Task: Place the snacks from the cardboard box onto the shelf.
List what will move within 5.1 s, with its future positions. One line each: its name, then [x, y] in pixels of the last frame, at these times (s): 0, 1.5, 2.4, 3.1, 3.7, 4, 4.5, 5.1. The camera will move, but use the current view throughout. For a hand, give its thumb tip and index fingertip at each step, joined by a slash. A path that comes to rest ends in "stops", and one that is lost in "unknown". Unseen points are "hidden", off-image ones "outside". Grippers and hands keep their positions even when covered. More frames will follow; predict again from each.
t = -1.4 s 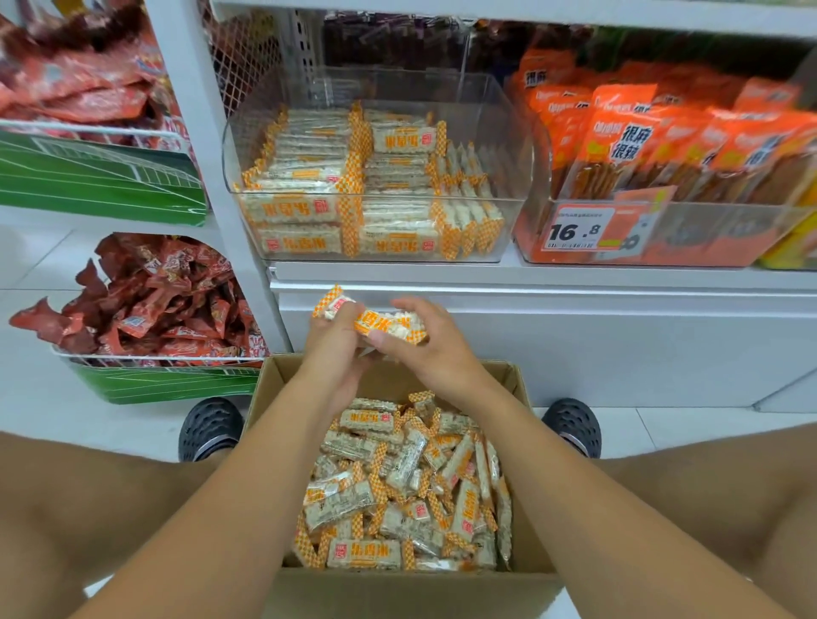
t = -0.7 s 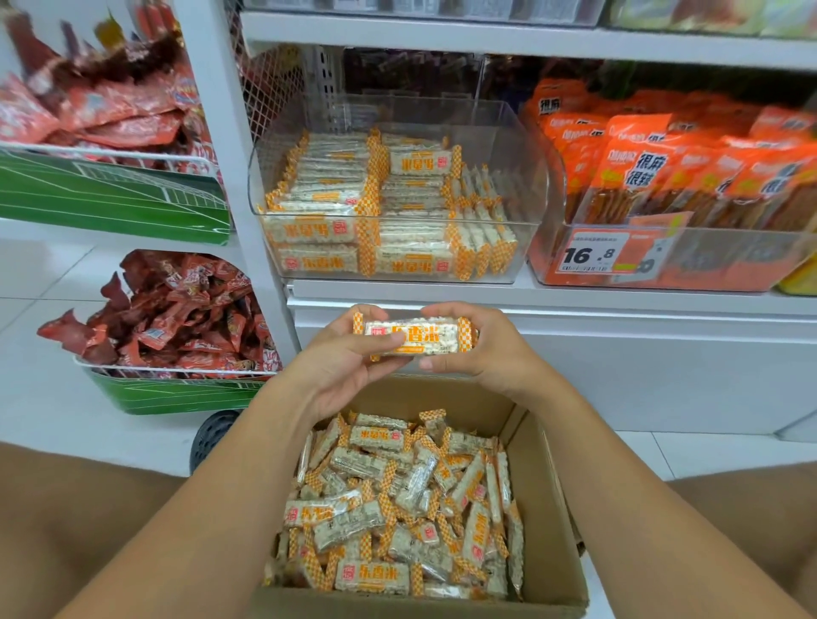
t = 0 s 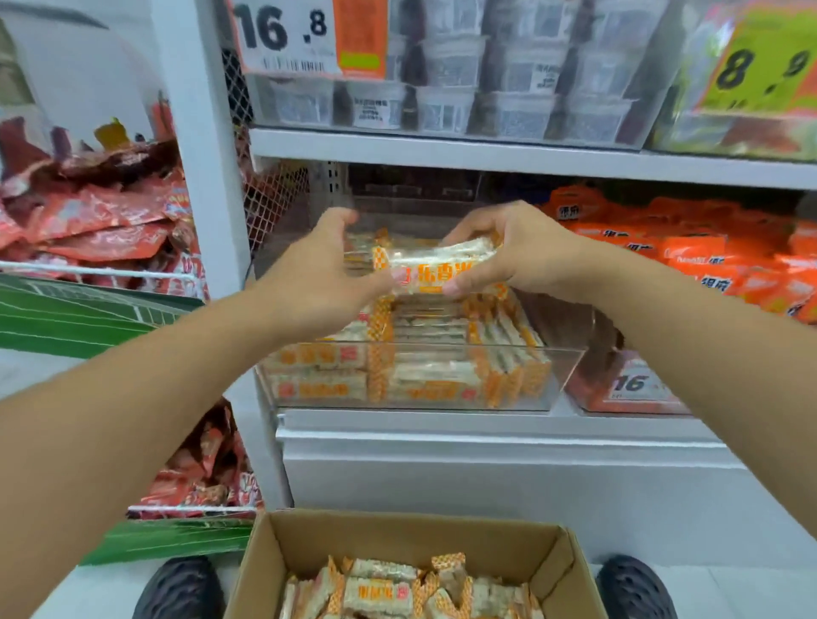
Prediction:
stack of orange-and-white wrapped rice bars: [437, 268] [428, 283] stops
left hand: [402, 268]/[362, 209] [377, 289]/[364, 261] [418, 391]/[393, 397] outside [432, 617]/outside outside/[365, 598] outside outside/[322, 606]
right hand: [441, 292]/[443, 255] [430, 212]/[444, 242] [419, 412]/[453, 434] outside outside outside outside outside

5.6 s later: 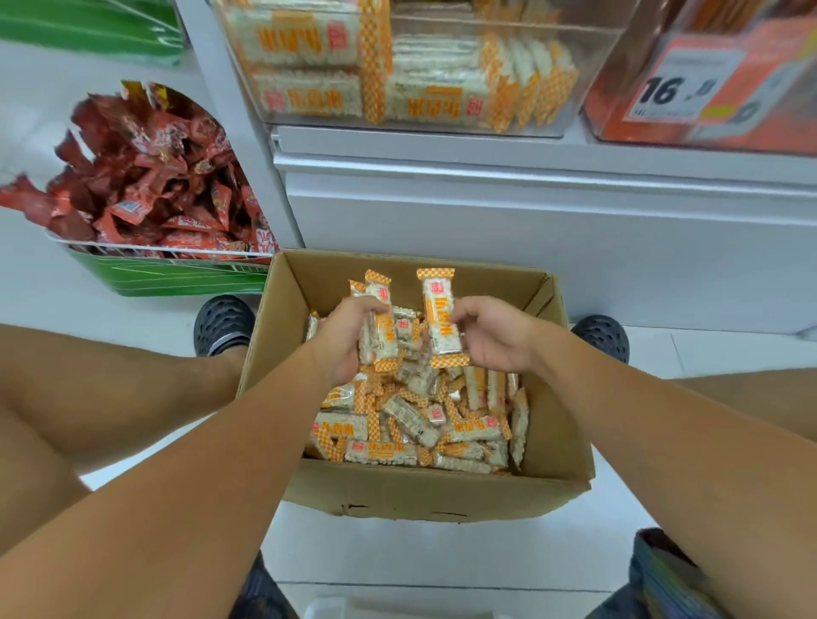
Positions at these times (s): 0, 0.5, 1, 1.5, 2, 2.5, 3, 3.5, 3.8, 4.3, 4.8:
stack of orange-and-white wrapped rice bars: [378, 324] [420, 173] outside outside [425, 21] [439, 23] [449, 4] stops
stack of orange-and-white wrapped rice bars: hidden hidden hidden hidden hidden hidden hidden hidden hidden [447, 369] [391, 356]
left hand: [399, 300]/[389, 300] [462, 108]/[441, 107] outside outside outside outside outside [370, 340]/[370, 312] [364, 400]/[360, 356] [345, 412]/[337, 378] [395, 333]/[395, 347]
right hand: [443, 319]/[425, 318] [432, 160]/[432, 145] outside [440, 12]/outside outside outside outside [472, 354]/[480, 343] [456, 385]/[479, 384] [443, 336]/[464, 345] [405, 336]/[418, 332]

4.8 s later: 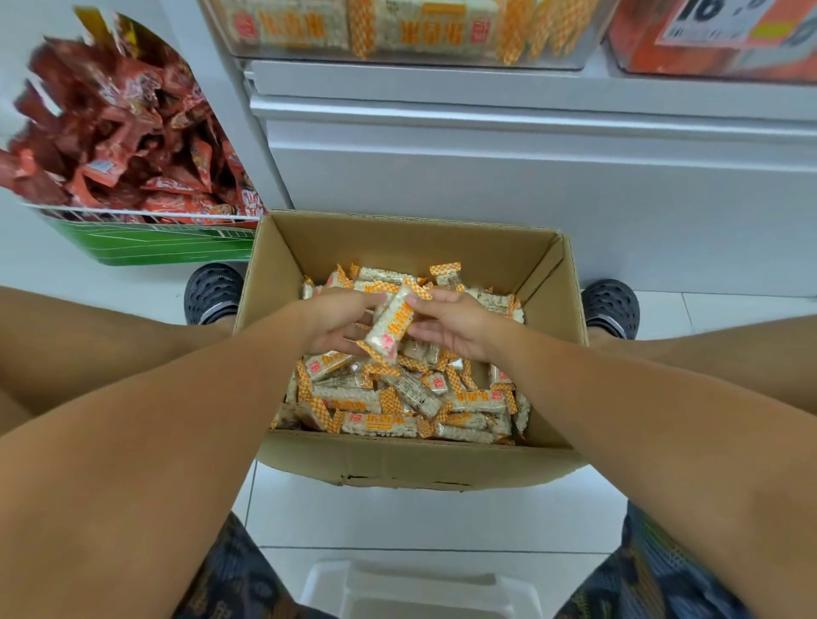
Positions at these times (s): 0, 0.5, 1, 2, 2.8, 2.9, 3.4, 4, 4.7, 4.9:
stack of orange-and-white wrapped rice bars: [389, 324] [380, 326] [380, 329] [405, 304] [476, 43] outside outside outside hidden hidden
left hand: [394, 300]/[394, 315] [394, 315]/[377, 297] [390, 323]/[387, 294] [407, 267]/[418, 302] [467, 48]/outside outside outside outside [346, 397]/[335, 374] [346, 398]/[349, 380]
right hand: [404, 303]/[418, 299] [481, 365]/[504, 317] [490, 359]/[481, 338] [432, 272]/[439, 277] [486, 96]/[467, 109] outside outside outside [420, 398]/[441, 386] [392, 396]/[410, 373]

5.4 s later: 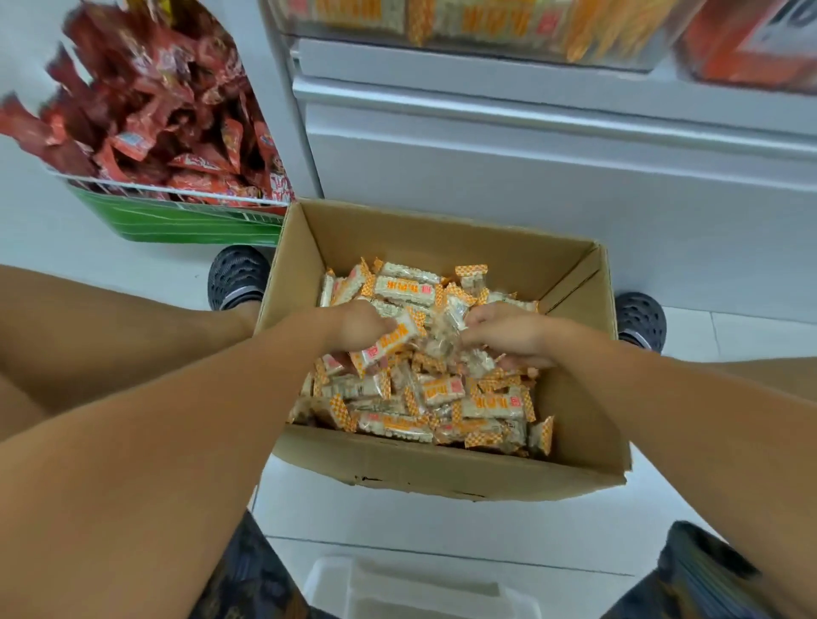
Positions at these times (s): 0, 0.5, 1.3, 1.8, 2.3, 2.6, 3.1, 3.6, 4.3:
stack of orange-and-white wrapped rice bars: [387, 342] [498, 3] outside outside outside outside outside outside outside
left hand: [398, 317]/[384, 338] outside outside outside outside outside outside outside outside
right hand: [456, 347]/[477, 337] [568, 24]/outside outside outside outside outside outside outside outside

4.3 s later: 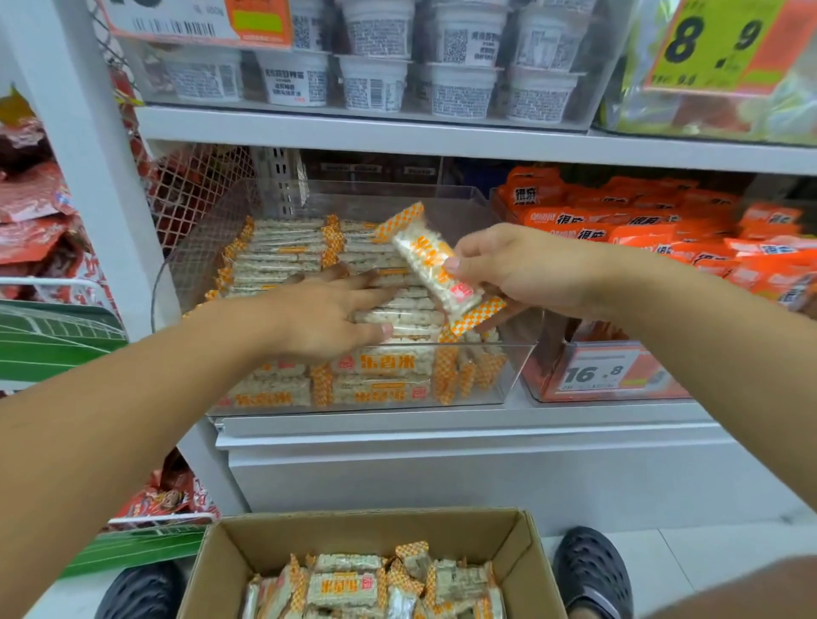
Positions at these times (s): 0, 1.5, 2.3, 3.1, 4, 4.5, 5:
bunch of orange-and-white wrapped rice bars: hidden [413, 575] [350, 577] [287, 595] [321, 548] [434, 406] [410, 328]
left hand: [399, 326]/[401, 284] [331, 557]/[320, 582] [292, 535]/[304, 556] [332, 577]/[326, 566] [346, 512]/[328, 494] [470, 382]/[476, 367] [445, 284]/[456, 292]
right hand: [440, 264]/[461, 294] [389, 596]/[425, 581] [350, 564]/[331, 541] [334, 485]/[247, 566] [324, 509]/[313, 511] [439, 554]/[403, 374] [417, 436]/[397, 319]

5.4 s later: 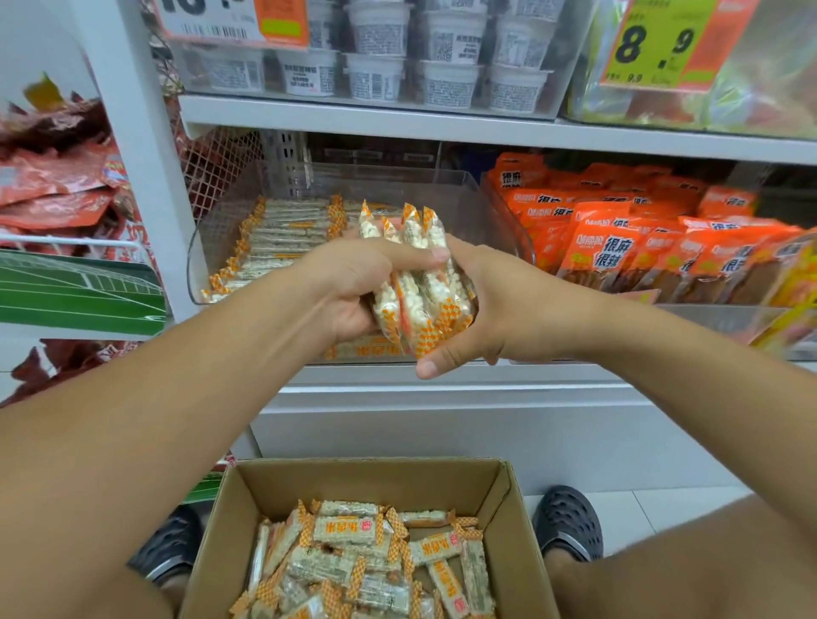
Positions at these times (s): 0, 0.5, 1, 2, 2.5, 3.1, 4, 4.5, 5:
bunch of orange-and-white wrapped rice bars: [419, 283] [413, 274] [415, 252] [402, 244] [416, 201] [438, 252] [435, 243] [437, 252] [437, 252]
left hand: [451, 251]/[443, 255] [437, 251]/[453, 253] [392, 213]/[422, 235] [409, 217]/[406, 221] [369, 261]/[364, 238] [374, 274]/[379, 245] stops
right hand: [406, 378]/[402, 257] [411, 341]/[409, 276] [408, 288]/[410, 244] [407, 275]/[382, 212] [427, 204]/[436, 205] [392, 203]/[419, 204] [386, 194]/[404, 201] [451, 239]/[418, 211] [392, 209]/[407, 209]

